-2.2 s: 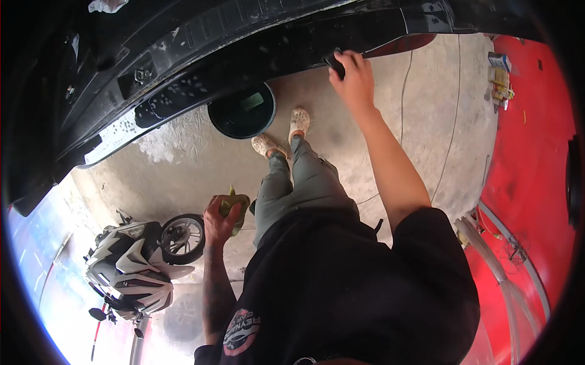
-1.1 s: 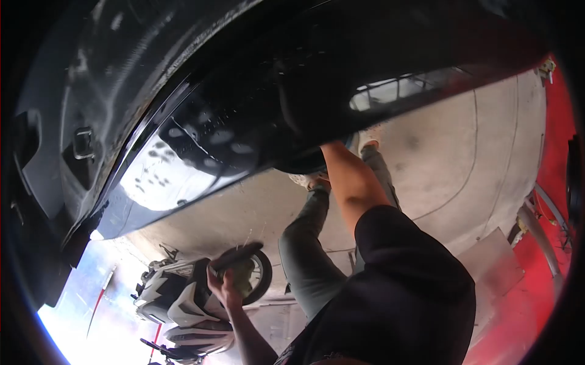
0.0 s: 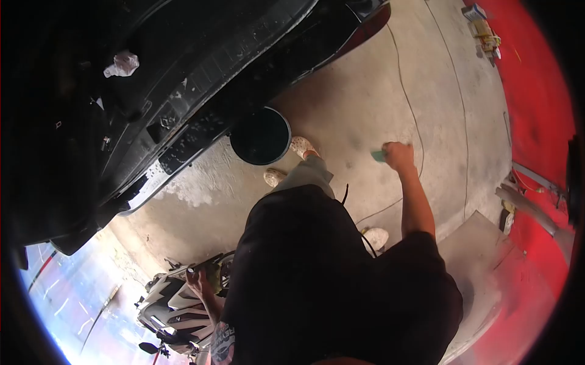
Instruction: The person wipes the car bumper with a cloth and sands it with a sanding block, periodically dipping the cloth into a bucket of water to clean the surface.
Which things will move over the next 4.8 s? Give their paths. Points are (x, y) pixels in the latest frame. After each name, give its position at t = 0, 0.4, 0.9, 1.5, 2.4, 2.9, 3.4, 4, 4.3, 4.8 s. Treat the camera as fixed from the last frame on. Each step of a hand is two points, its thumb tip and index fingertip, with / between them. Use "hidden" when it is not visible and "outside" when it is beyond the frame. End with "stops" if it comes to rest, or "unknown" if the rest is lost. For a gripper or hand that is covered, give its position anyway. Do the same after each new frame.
black sanding block: (203, 267) (225, 276) (232, 293) (231, 277) (225, 267) (230, 269) (189, 202) (219, 171) (253, 160) (327, 147)
yellow-green cloth: (215, 278) (237, 286) (243, 300) (243, 288) (236, 277) (240, 281) (190, 222) (207, 184) (237, 177) (289, 104)
green rectangular sponge pad: (379, 156) (346, 32) (323, 137) (336, 25) (336, 32) stops
left hand: (200, 268)/(193, 263) (222, 281)/(215, 278) (235, 291)/(227, 288) (231, 283)/(220, 278) (225, 272)/(216, 267) (228, 274)/(219, 268) (183, 213)/(175, 200) (212, 178)/(216, 157) (245, 171)/(251, 145) (289, 90)/(268, 66)
right hand: (389, 153)/(388, 150) (349, 43)/(350, 27) (334, 135)/(323, 130) (332, 35)/(345, 29) (372, 208)/(362, 211) (385, 251)/(385, 251) (372, 243)/(374, 245) (278, 187)/(282, 176) (252, 175)/(256, 160) (324, 140)/(331, 120)

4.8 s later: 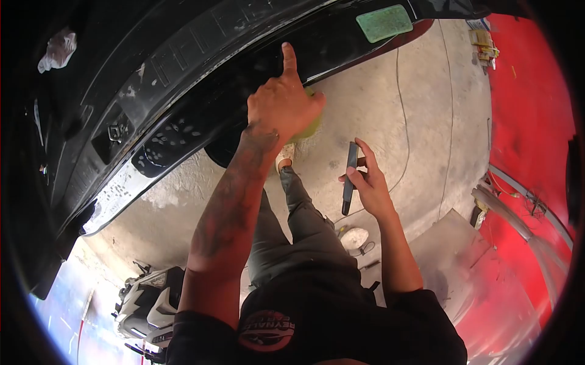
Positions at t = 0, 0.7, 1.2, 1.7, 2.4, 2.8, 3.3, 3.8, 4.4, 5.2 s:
black sanding block: (350, 178) (352, 165) (351, 161) (309, 81) (301, 78) (298, 68) (297, 69) (295, 74) (302, 75) (293, 74)
yellow-green cloth: (309, 117) (309, 142) (289, 63) (259, 12) (242, 17) (241, 22) stops
left hand: (312, 96)/(280, 51) (328, 129)/(309, 111) (315, 67)/(315, 51) (267, 22)/(284, 11) (241, 25)/(253, 5) (242, 26)/(252, 7) (238, 31)/(249, 8) (233, 33)/(248, 8) stops
right hand: (349, 169)/(356, 140) (355, 148)/(359, 128) (356, 143)/(360, 122) (303, 95)/(309, 59) (293, 85)/(294, 63) (294, 75)/(293, 52) (291, 75)/(290, 54) (287, 81)/(289, 60) (294, 82)/(295, 61) (287, 82)/(288, 60)

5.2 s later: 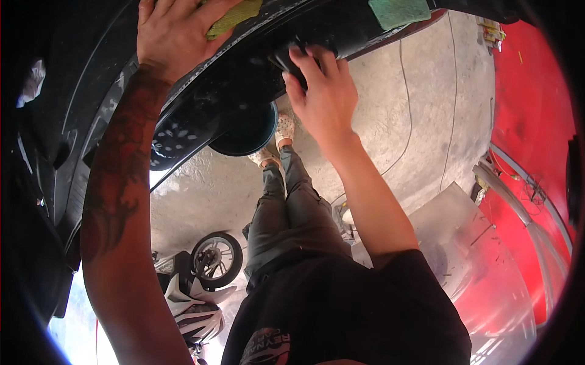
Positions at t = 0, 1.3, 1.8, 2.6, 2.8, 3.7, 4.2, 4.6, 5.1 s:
black sanding block: (298, 68) (334, 155) (316, 124) (306, 71) (297, 52) (310, 69) (307, 58) (302, 53) (298, 52)
right hand: (290, 77)/(292, 52) (342, 139)/(331, 106) (311, 110)/(318, 76) (295, 76)/(298, 56) (287, 62)/(290, 42) (301, 76)/(303, 58) (299, 64)/(300, 43) (293, 58)/(296, 39) (293, 63)/(294, 44)

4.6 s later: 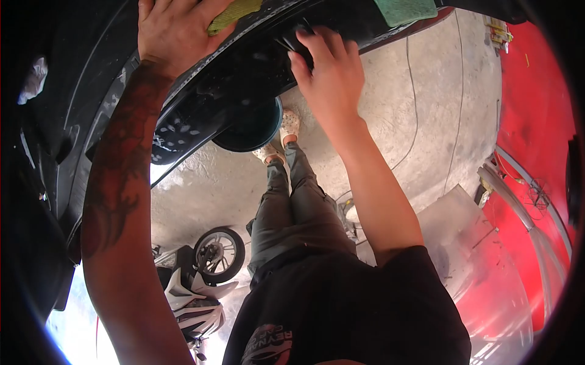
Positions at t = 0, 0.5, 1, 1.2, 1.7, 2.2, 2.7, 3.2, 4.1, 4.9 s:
black sanding block: (305, 48) (302, 48) (310, 64) (298, 46) (300, 63) (302, 60) (303, 46) (316, 63) (336, 112) (358, 142)
yellow-green cloth: (234, 12) (233, 13) (232, 14) (233, 14) (233, 14) (232, 15) (233, 14) (233, 12) (230, 14) (240, 98)
left hand: (224, 18)/outside (225, 19)/outside (222, 19)/outside (223, 18)/outside (222, 19)/outside (224, 18)/outside (224, 18)/outside (222, 17)/outside (220, 20)/outside (259, 102)/(261, 81)
right hand: (297, 54)/(299, 35) (296, 58)/(298, 40) (303, 72)/(304, 53) (292, 57)/(292, 35) (293, 72)/(296, 52) (292, 68)/(297, 48) (300, 55)/(300, 35) (307, 68)/(308, 50) (330, 119)/(335, 96) (351, 151)/(356, 129)

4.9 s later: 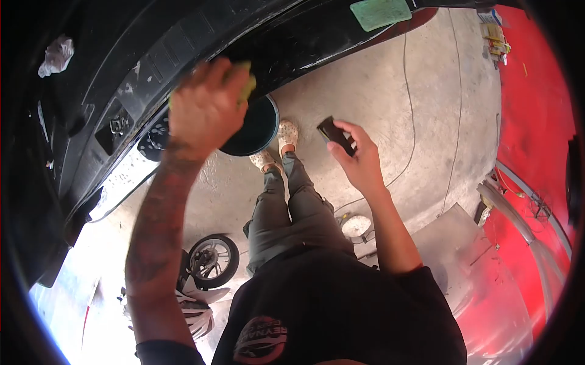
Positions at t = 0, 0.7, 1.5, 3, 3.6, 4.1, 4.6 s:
black sanding block: (337, 137) (257, 66) (266, 77) (263, 78) (263, 81) (254, 65) (259, 80)
yellow-green cloth: (229, 89) (213, 36) stops
left hand: (244, 93)/(245, 76) (210, 48)/(214, 16) stops
right hand: (331, 145)/(336, 125) (253, 73)/(249, 54) (263, 88)/(258, 68) (258, 85)/(258, 66) (258, 87)/(256, 69) (254, 77)/(248, 58) (257, 90)/(251, 72)

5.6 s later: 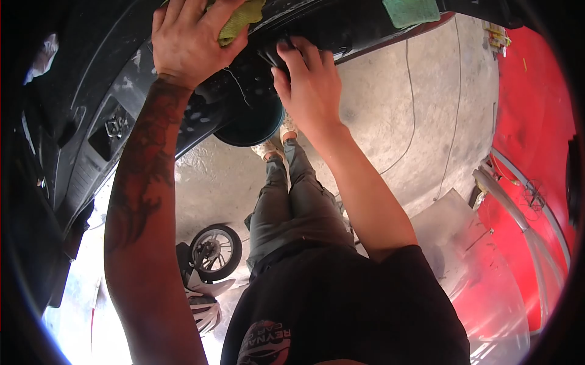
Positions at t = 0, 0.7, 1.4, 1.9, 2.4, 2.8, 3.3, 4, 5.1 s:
black sanding block: (284, 62) (289, 46) (300, 78) (300, 79) (291, 57) (290, 61) (296, 69) (295, 71) (285, 68)
right hand: (281, 74)/(281, 52) (285, 59)/(286, 36) (293, 73)/(299, 43) (293, 70)/(300, 42) (287, 67)/(288, 45) (290, 72)/(285, 52) (292, 81)/(289, 61) (287, 78)/(287, 57) (280, 75)/(283, 53)

